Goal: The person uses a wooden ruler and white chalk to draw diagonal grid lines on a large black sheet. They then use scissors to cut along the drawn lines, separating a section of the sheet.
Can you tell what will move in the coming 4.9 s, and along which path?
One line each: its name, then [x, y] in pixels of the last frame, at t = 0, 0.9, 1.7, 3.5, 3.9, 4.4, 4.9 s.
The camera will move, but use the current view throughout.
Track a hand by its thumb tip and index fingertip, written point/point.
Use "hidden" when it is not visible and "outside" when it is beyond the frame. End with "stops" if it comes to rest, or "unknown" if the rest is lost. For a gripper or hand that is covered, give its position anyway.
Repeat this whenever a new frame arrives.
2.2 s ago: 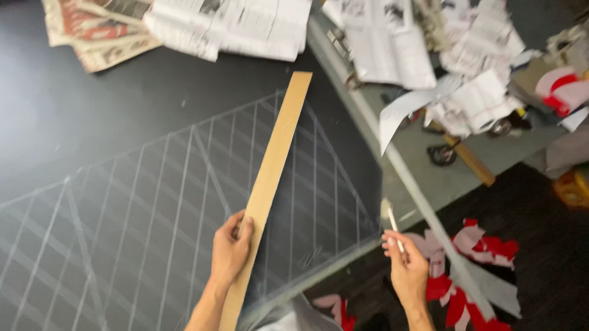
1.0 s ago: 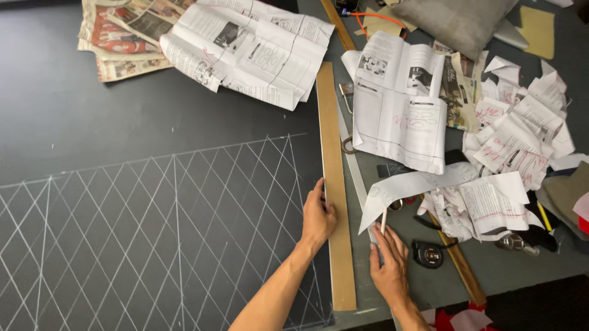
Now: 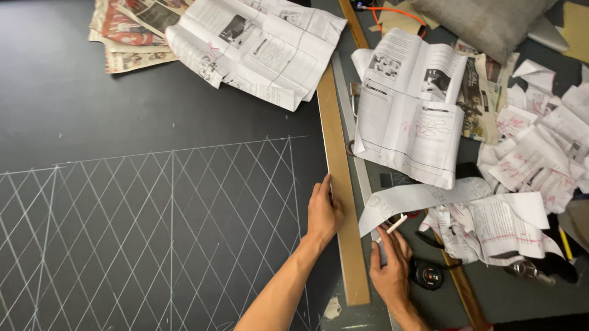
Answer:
light wooden ruler: [340, 175] [340, 159] outside stops
white chalk pencil: [392, 228] [389, 225] [339, 258] [373, 329] stops
scissors with red and black handles: [415, 216] [415, 216] [415, 216] [394, 237] outside outside outside
left hand: [333, 200]/[328, 176] [346, 177]/[335, 145] outside outside outside outside outside
right hand: [374, 247]/[379, 229] [370, 240]/[375, 221] [340, 267]/[338, 252] [394, 248]/[389, 228] outside outside outside

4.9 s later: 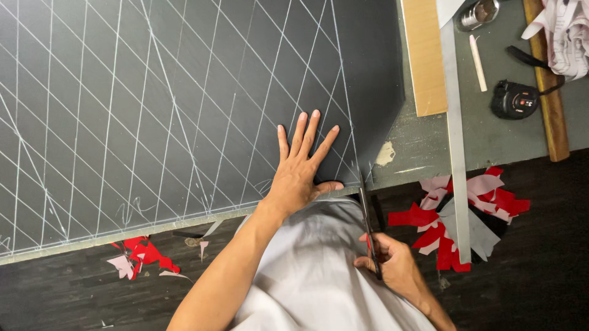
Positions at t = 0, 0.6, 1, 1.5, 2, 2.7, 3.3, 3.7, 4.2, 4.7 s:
scissors with red and black handles: [369, 230] [365, 232] [366, 233] [361, 228] [359, 220] [354, 195] [352, 177] [348, 160] [346, 140] [345, 122]
right hand: [356, 262]/[360, 242] [351, 263]/[357, 246] [351, 263]/[356, 248] [344, 258]/[354, 245] [341, 248]/[350, 234] [336, 221]/[345, 210] [334, 200]/[338, 192] [333, 184]/[338, 180] [331, 161]/[338, 159] [331, 137]/[339, 137]

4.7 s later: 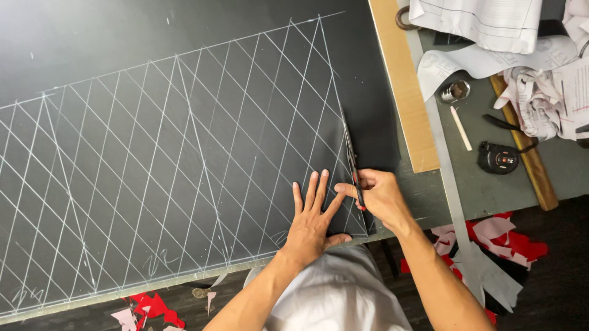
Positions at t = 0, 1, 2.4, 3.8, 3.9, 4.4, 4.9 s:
scissors with red and black handles: [353, 165] [344, 125] [343, 103] [369, 198] [381, 238] [387, 279] [384, 294]
left hand: [350, 241]/[344, 186] [351, 243]/[347, 186] [357, 249]/[353, 191] [363, 283]/[362, 266] [348, 280]/[357, 272] [317, 297]/[335, 291] [317, 296]/[327, 293]
right hand: [340, 189]/[347, 187] [329, 144]/[340, 148] [328, 117]/[338, 123] [376, 230]/[373, 225] [394, 274]/[387, 260] [410, 322]/[401, 291] outside/[394, 300]

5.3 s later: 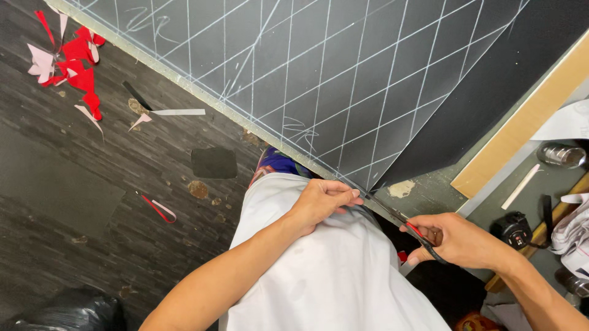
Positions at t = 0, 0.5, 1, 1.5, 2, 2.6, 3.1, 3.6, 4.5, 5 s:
scissors with red and black handles: [408, 225] [406, 225] [407, 225] [393, 217] [372, 202] [357, 193] [335, 180] [313, 164] [262, 135] [234, 119]
thin strip of black sheet: [358, 196] [358, 197] [359, 198] [359, 200] [357, 201] [353, 203] [338, 196] [333, 187] [327, 182] [320, 176]
left hand: [356, 193]/[358, 196] [354, 194]/[357, 198] [356, 195]/[359, 198] [356, 198]/[359, 200] [354, 201]/[357, 202] [353, 210]/[355, 206] [350, 212]/[352, 208] [353, 210]/[350, 209] [355, 219]/[353, 217] [357, 223]/[357, 221]
right hand: [404, 262]/[402, 235] [403, 264]/[399, 233] [407, 262]/[406, 240] [394, 254]/[395, 230] [377, 241]/[377, 219] [360, 229]/[364, 211] [339, 215]/[346, 200] [315, 196]/[324, 180] [261, 169]/[272, 154] [240, 155]/[252, 143]

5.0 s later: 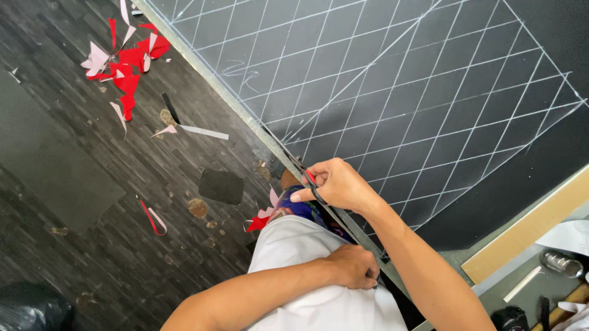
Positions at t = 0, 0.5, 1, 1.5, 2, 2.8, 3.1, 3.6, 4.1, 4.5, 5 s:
scissors with red and black handles: [299, 167] [299, 169] [334, 186] [370, 215] [363, 199] [343, 186] [335, 175] [325, 158] [308, 138] [290, 121] [265, 98]
thin strip of black sheet: [345, 230] [348, 233] [335, 208] [321, 182] [326, 161] [321, 165] [323, 171] [323, 170] [319, 169] [316, 167] [311, 160]
left hand: [372, 286]/[371, 283] [373, 290]/[372, 287] [307, 206]/[309, 196] [307, 180]/[309, 178] [318, 161]/[320, 166] [321, 168]/[322, 168] [321, 169]/[322, 169] [322, 175]/[322, 173] [321, 181]/[323, 175] [325, 181]/[323, 179] [325, 184]/[323, 183]
right hand: [297, 202]/[307, 192] [289, 195]/[297, 181] [337, 226]/[346, 208] [370, 243]/[372, 224] [359, 227]/[363, 214] [341, 218]/[347, 205] [332, 206]/[339, 195] [321, 189]/[328, 179] [304, 167]/[312, 158] [288, 150]/[298, 143] [263, 127]/[276, 122]

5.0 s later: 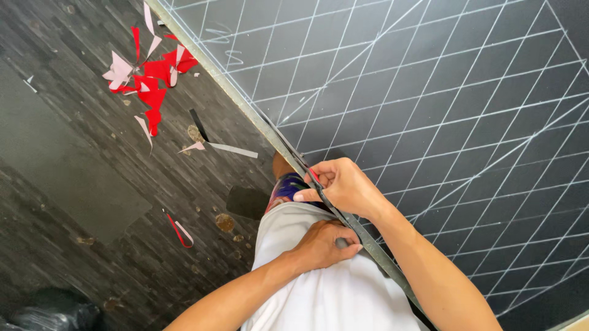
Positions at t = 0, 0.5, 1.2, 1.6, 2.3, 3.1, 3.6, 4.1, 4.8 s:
scissors with red and black handles: [302, 165] [288, 151] [338, 191] [341, 191] [329, 166] [297, 125] [270, 90] [245, 59] [206, 19]
thin strip of black sheet: [342, 221] [338, 217] [294, 149] [311, 163] [320, 171] [317, 165] [313, 157] [307, 151] [301, 148]
left hand: [357, 250]/[354, 247] [354, 255]/[352, 251] [297, 155]/[294, 146] [313, 165]/[312, 164] [320, 174]/[319, 170] [324, 184]/[324, 179] [326, 184]/[324, 183] [327, 190]/[328, 188] [331, 206]/[331, 207]
right hand: [300, 200]/[311, 188] [285, 184]/[294, 173] [332, 220]/[339, 206] [337, 225]/[344, 210] [325, 201]/[335, 188] [294, 159]/[304, 152] [264, 122]/[280, 120] [239, 92]/[255, 90] [200, 58]/[220, 58]

